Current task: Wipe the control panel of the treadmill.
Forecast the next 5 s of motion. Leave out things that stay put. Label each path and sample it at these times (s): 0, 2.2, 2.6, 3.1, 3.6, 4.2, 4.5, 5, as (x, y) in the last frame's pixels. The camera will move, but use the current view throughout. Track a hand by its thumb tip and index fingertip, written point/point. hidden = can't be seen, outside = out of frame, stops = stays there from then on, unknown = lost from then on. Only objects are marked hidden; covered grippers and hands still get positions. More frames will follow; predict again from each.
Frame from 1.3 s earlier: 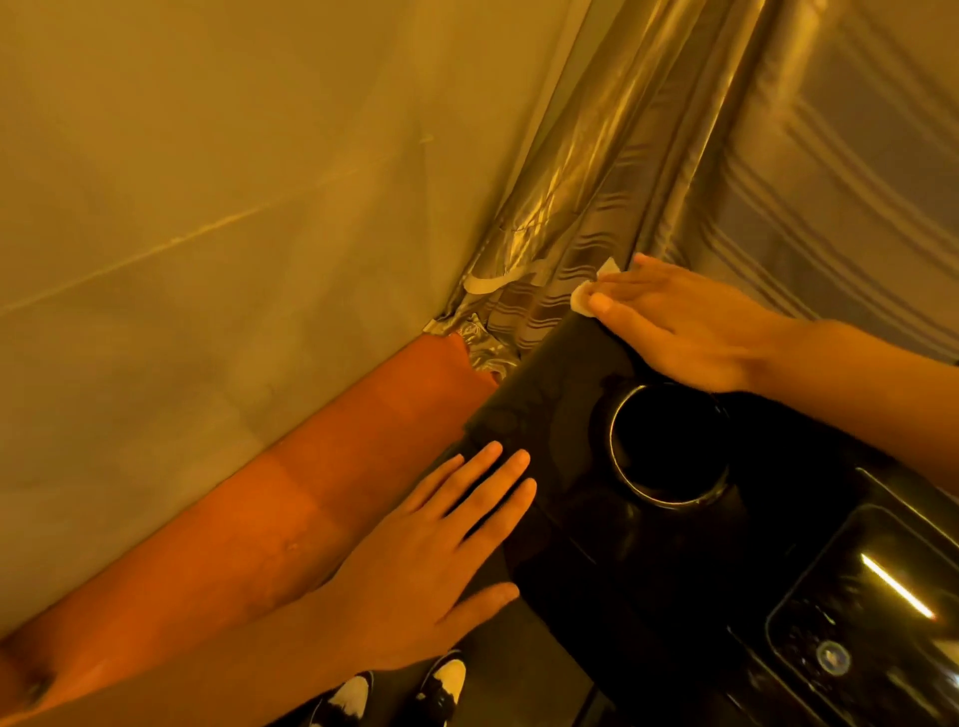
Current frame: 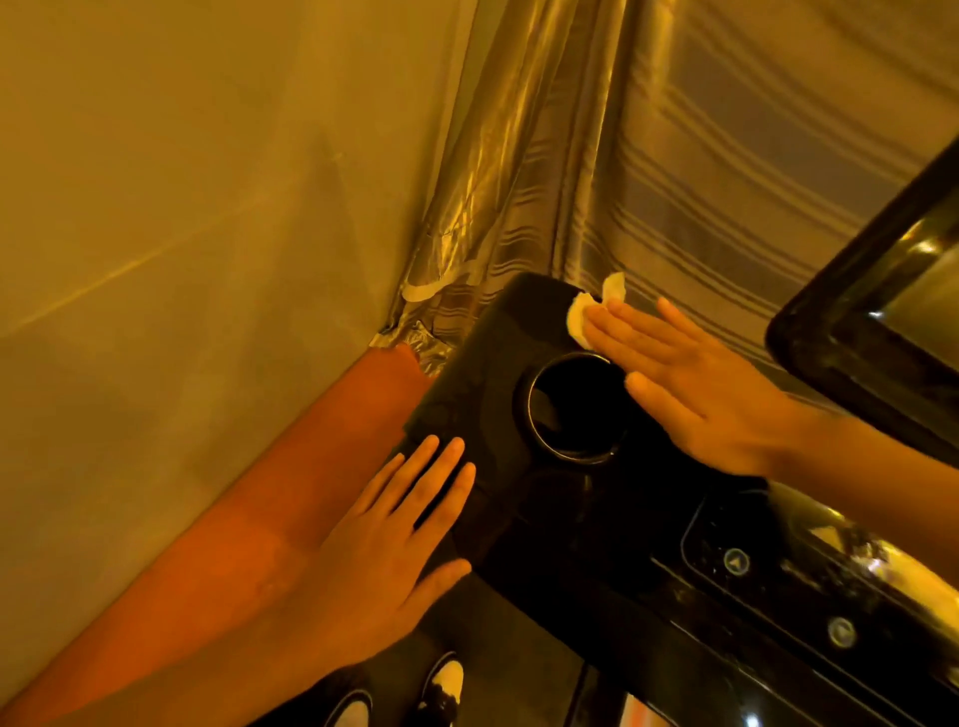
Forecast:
crumpled white tissue: (593, 310) (476, 389) (471, 343) (443, 366) (454, 328) (416, 383) (478, 427) (470, 378)
left hand: (468, 547)/(467, 462) (461, 545)/(464, 462) (452, 559)/(456, 470) (445, 559)/(440, 467) (440, 559)/(437, 469) (438, 559)/(434, 482) (440, 560)/(430, 469) (439, 556)/(434, 469)
right hand: (619, 373)/(583, 324) (506, 358)/(474, 343) (424, 453)/(459, 344) (414, 435)/(434, 366) (403, 346)/(446, 351) (366, 424)/(397, 402) (429, 535)/(480, 438) (404, 457)/(477, 377)

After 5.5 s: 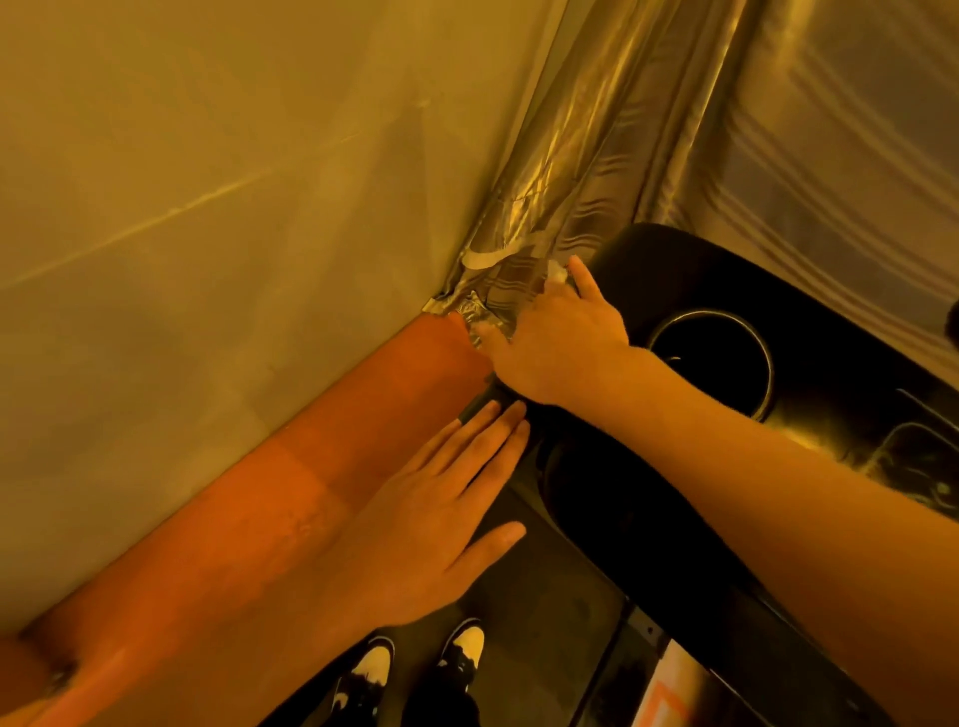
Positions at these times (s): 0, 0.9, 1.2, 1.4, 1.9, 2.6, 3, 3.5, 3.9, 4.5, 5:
crumpled white tissue: (554, 277) (601, 382) (671, 451) (601, 397) (641, 430) (823, 417) (758, 496) (635, 533) (610, 550) (643, 525) (672, 528)
left hand: (520, 514)/(519, 424) (522, 507)/(524, 419) (533, 511)/(534, 416) (534, 507)/(530, 416) (529, 509)/(526, 416) (524, 506)/(533, 416) (525, 505)/(535, 416) (512, 486)/(537, 417) (509, 486)/(533, 415) stops
right hand: (478, 316)/(517, 307) (554, 478)/(597, 393) (585, 567)/(649, 462) (543, 499)/(594, 404) (568, 527)/(631, 432) (708, 486)/(783, 413) (632, 590)/(717, 495) (588, 650)/(618, 543) (578, 659)/(599, 561) (586, 631)/(624, 534) (599, 621)/(650, 534)

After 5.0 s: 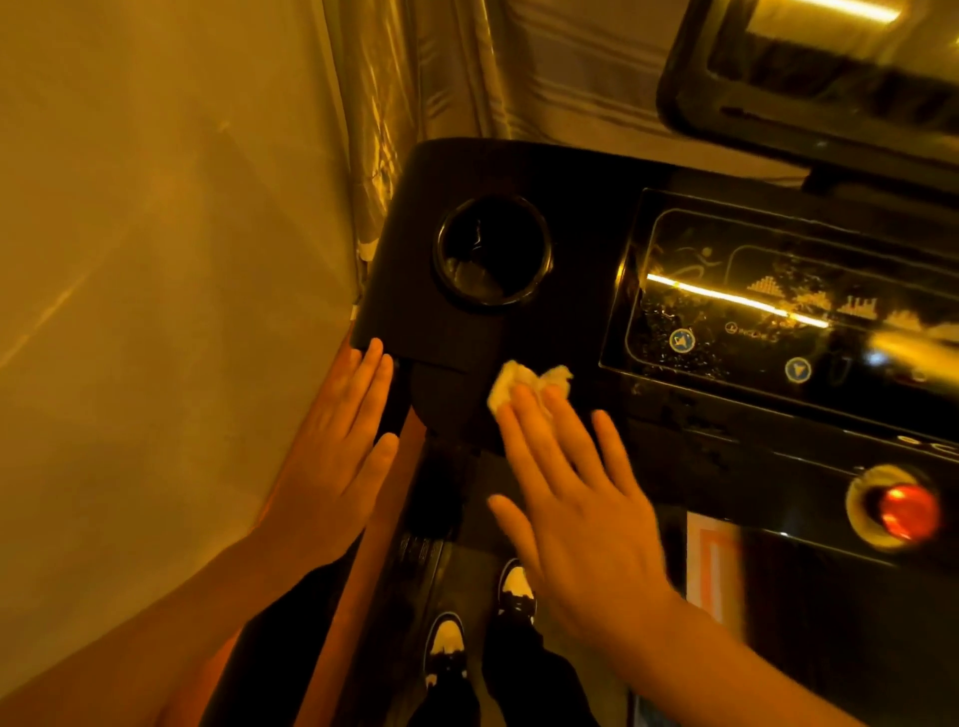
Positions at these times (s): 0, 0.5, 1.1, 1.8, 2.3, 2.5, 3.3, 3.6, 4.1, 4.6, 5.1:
crumpled white tissue: (526, 388) (568, 393) (554, 376) (747, 445) (847, 493) (795, 469) (824, 510) (899, 542) (731, 477) (702, 392) (616, 347)
left hand: (391, 426)/(385, 359) (431, 380)/(409, 321) (590, 231)/(569, 142) (578, 241)/(573, 142) (571, 243)/(564, 138) (571, 244)/(568, 141) (564, 241)/(564, 139) (565, 242)/(565, 140) (569, 240)/(562, 140) (578, 240)/(565, 144) (572, 235)/(561, 147)
right hand: (494, 488)/(514, 402) (530, 493)/(556, 405) (525, 477)/(557, 388) (678, 552)/(736, 459) (749, 573)/(821, 498) (703, 564)/(776, 475) (754, 611)/(807, 515) (830, 635)/(882, 540) (646, 588)/(708, 477) (625, 486)/(688, 396) (547, 434)/(608, 348)

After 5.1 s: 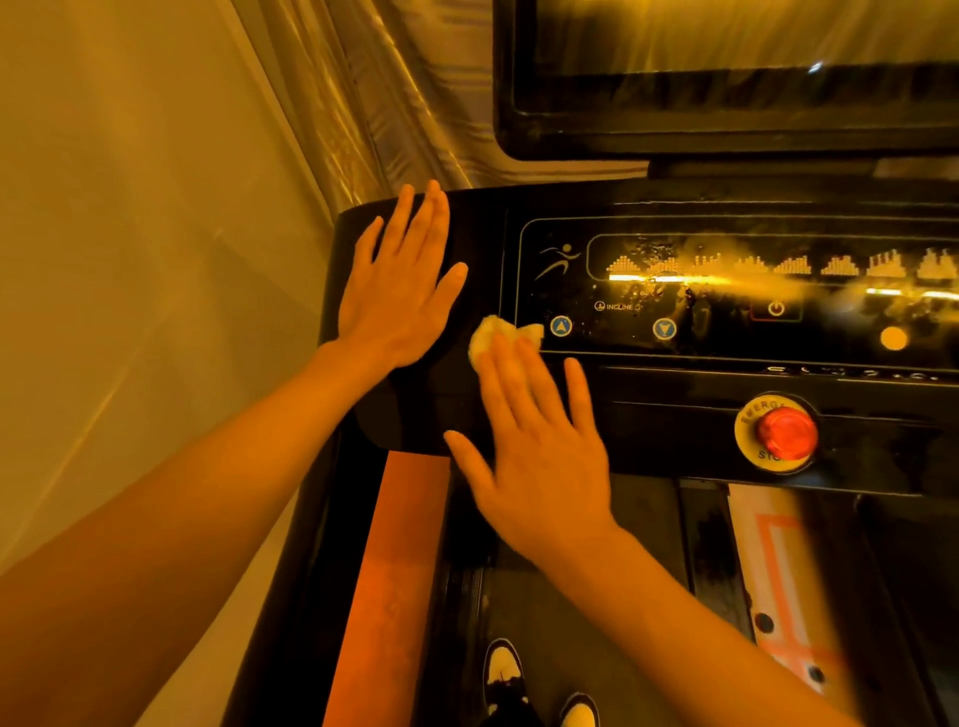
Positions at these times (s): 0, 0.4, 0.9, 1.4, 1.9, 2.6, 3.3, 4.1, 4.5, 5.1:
crumpled white tissue: (502, 343) (542, 329) (543, 348) (572, 371) (535, 359) (723, 364) (717, 345) (490, 309) (577, 286) (491, 217)
left hand: (455, 261)/(434, 194) (457, 260)/(433, 194) (460, 261)/(432, 193) (463, 259)/(432, 194) (464, 259)/(434, 196) (463, 260)/(434, 192) (460, 266)/(438, 195) (457, 264)/(441, 200) (468, 270)/(452, 200) (461, 249)/(452, 198)
right hand: (457, 428)/(499, 346) (471, 416)/(526, 336) (494, 432)/(528, 352) (556, 459)/(554, 375) (524, 446)/(518, 371) (618, 445)/(716, 369) (600, 419)/(697, 347) (451, 376)/(481, 312) (516, 355)/(565, 291) (473, 287)/(488, 231)

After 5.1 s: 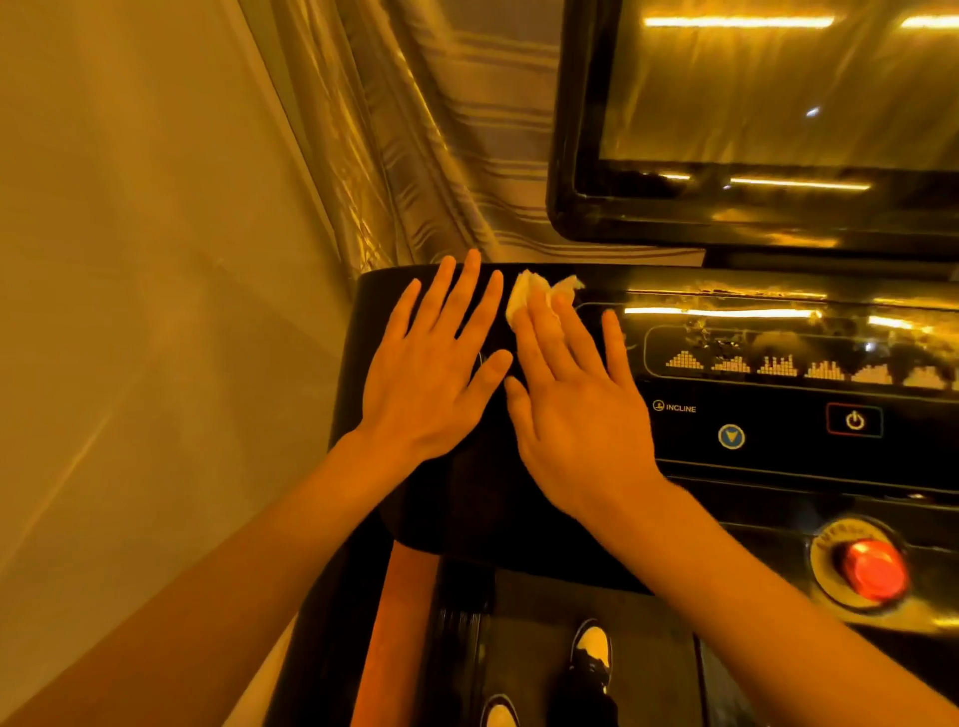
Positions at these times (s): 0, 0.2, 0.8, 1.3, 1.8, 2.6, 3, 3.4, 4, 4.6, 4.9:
crumpled white tissue: (539, 298) (528, 329) (549, 274) (681, 273) (772, 272) (701, 273) (701, 278) outside (835, 307) (755, 335) (813, 348)
left hand: (509, 338)/(494, 272) (507, 337)/(492, 272) (509, 339)/(496, 275) (517, 341)/(493, 273) (521, 351)/(489, 276) (533, 374)/(494, 275) (533, 371)/(495, 274) (532, 369)/(494, 275) (531, 366)/(494, 275) (503, 353)/(489, 276) (513, 348)/(491, 272)
right hand: (518, 375)/(533, 309) (512, 414)/(523, 341) (504, 345)/(536, 276) (614, 333)/(660, 266) (689, 320)/(740, 262) (652, 340)/(682, 270) (635, 343)/(684, 275) (871, 318)/(935, 282) (731, 361)/(804, 304) (653, 388)/(735, 332) (722, 410)/(794, 343)

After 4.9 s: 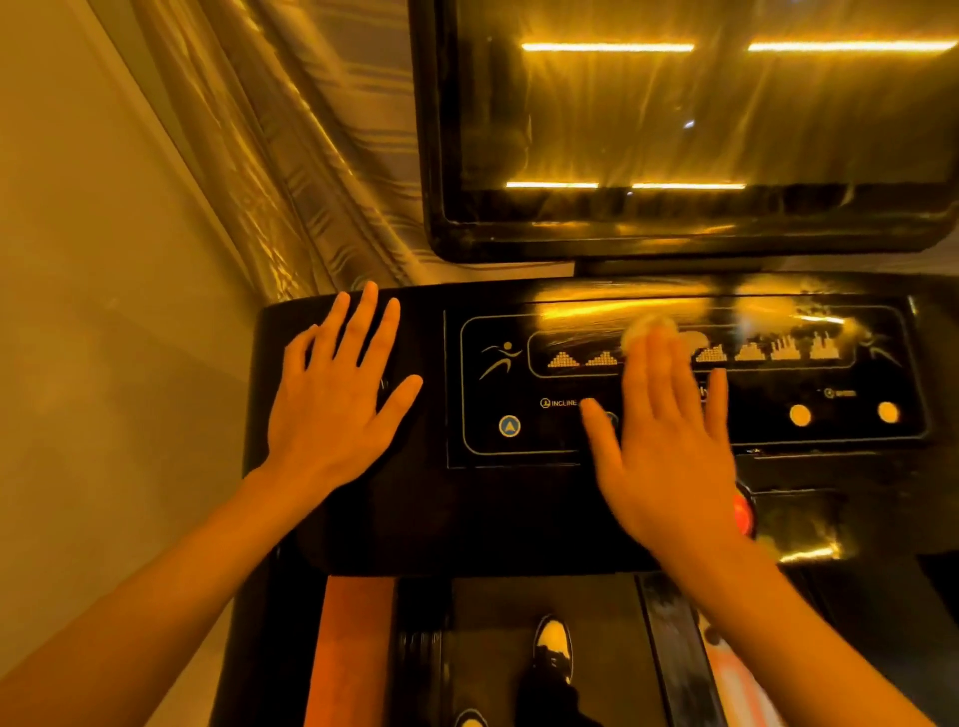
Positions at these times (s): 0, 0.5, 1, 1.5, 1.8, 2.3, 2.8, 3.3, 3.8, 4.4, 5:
crumpled white tissue: (659, 339) (622, 369) (643, 395) (629, 311) (466, 297) (495, 289) (600, 286) (608, 282) (659, 280) stops
left hand: (412, 367)/(385, 297) (419, 375)/(384, 301) (419, 376)/(384, 300) (417, 374)/(384, 300) (413, 374)/(386, 299) (413, 374)/(384, 301) (444, 382)/(412, 309) (579, 398)/(552, 323) stops
right hand: (595, 400)/(649, 335) (561, 443)/(612, 372) (565, 469)/(628, 400) (573, 369)/(624, 308) (434, 358)/(456, 296) (456, 352)/(485, 284) (555, 346)/(584, 277) (593, 346)/(590, 284) (620, 343)/(630, 278) (633, 343)/(637, 276) (607, 355)/(632, 278)

